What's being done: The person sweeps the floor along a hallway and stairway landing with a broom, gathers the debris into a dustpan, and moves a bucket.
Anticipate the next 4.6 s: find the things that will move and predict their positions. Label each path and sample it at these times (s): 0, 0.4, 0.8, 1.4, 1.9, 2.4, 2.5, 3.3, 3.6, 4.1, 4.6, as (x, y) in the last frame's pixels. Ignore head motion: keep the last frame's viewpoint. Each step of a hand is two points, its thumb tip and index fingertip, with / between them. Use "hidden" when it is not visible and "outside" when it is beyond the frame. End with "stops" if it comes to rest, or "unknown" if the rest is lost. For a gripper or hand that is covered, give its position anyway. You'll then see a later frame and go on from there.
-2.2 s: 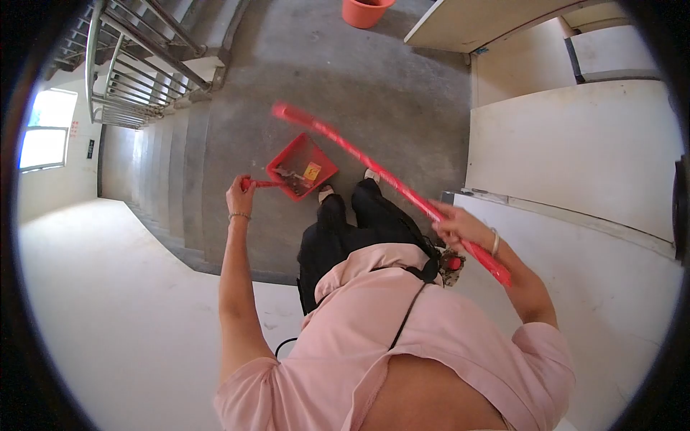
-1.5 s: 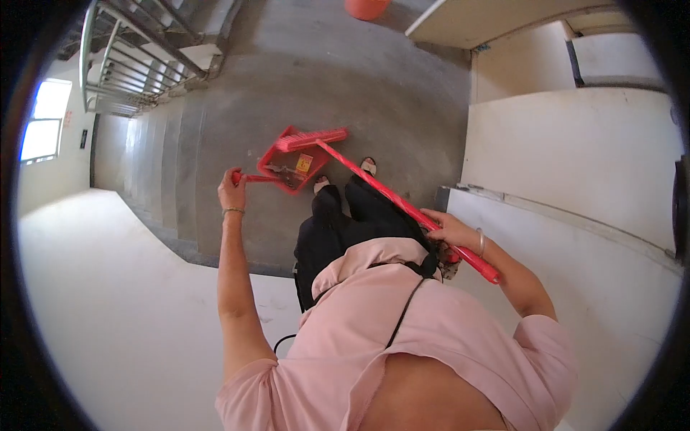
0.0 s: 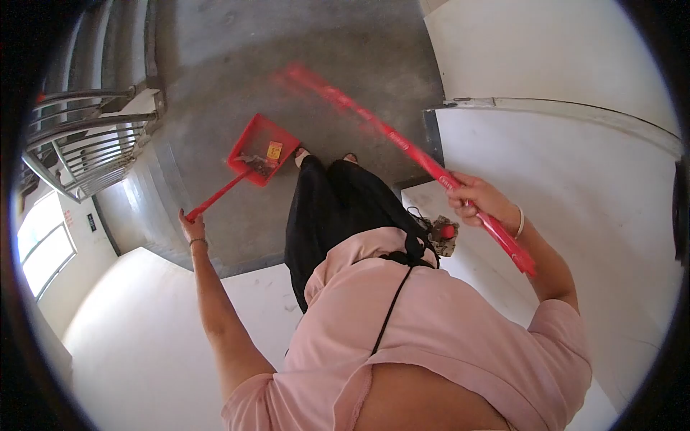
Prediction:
red broom: (377, 124) (429, 132) (357, 129) (240, 149) (337, 122) (447, 183) (443, 189) (494, 155) stops
left hand: (199, 214)/(184, 210) (323, 197)/(294, 156) (314, 226)/(321, 217) (183, 288)/(183, 275) (380, 389)/(408, 320) (268, 127)/(262, 127) (243, 143)/(238, 150) (236, 80)/(235, 84) (190, 56)/(193, 58) outside (158, 21)/(155, 27)
right hand: (452, 195)/(440, 177) (430, 168)/(432, 167) (298, 174)/(301, 184) (177, 251)/(176, 241) (296, 195)/(317, 155) (533, 198)/(530, 194) (532, 199)/(527, 198) (389, 6)/(388, 8) outside outside outside

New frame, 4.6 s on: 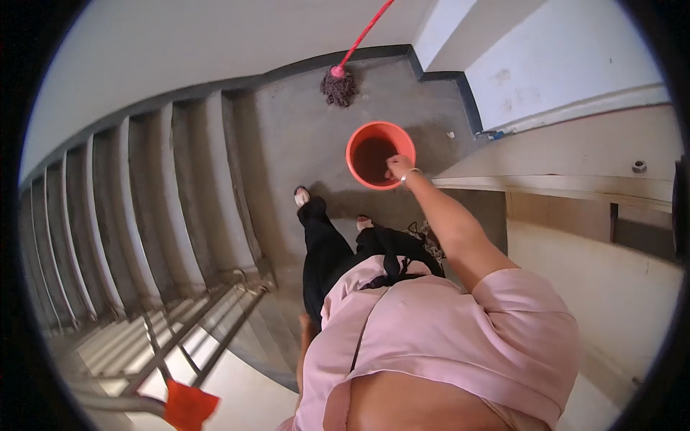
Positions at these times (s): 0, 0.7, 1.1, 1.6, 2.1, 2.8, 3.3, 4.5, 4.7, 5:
left hand: (309, 303)/(306, 305) (183, 113)/(184, 118) (228, 92)/(229, 92) (265, 101)/(266, 102) (349, 121)/(347, 123) (451, 214)/(447, 213) (538, 260)/(529, 255) (562, 288)/(558, 281) (562, 288)/(559, 280) (548, 301)/(545, 291)
right hand: (389, 165)/(387, 168) (345, 114)/(345, 115) (382, 130)/(383, 130) (336, 239)/(336, 238) (375, 261)/(373, 259) (421, 319)/(419, 315) (493, 340)/(492, 338) (567, 327)/(565, 328) (563, 325)/(561, 324) (575, 316)/(574, 314)

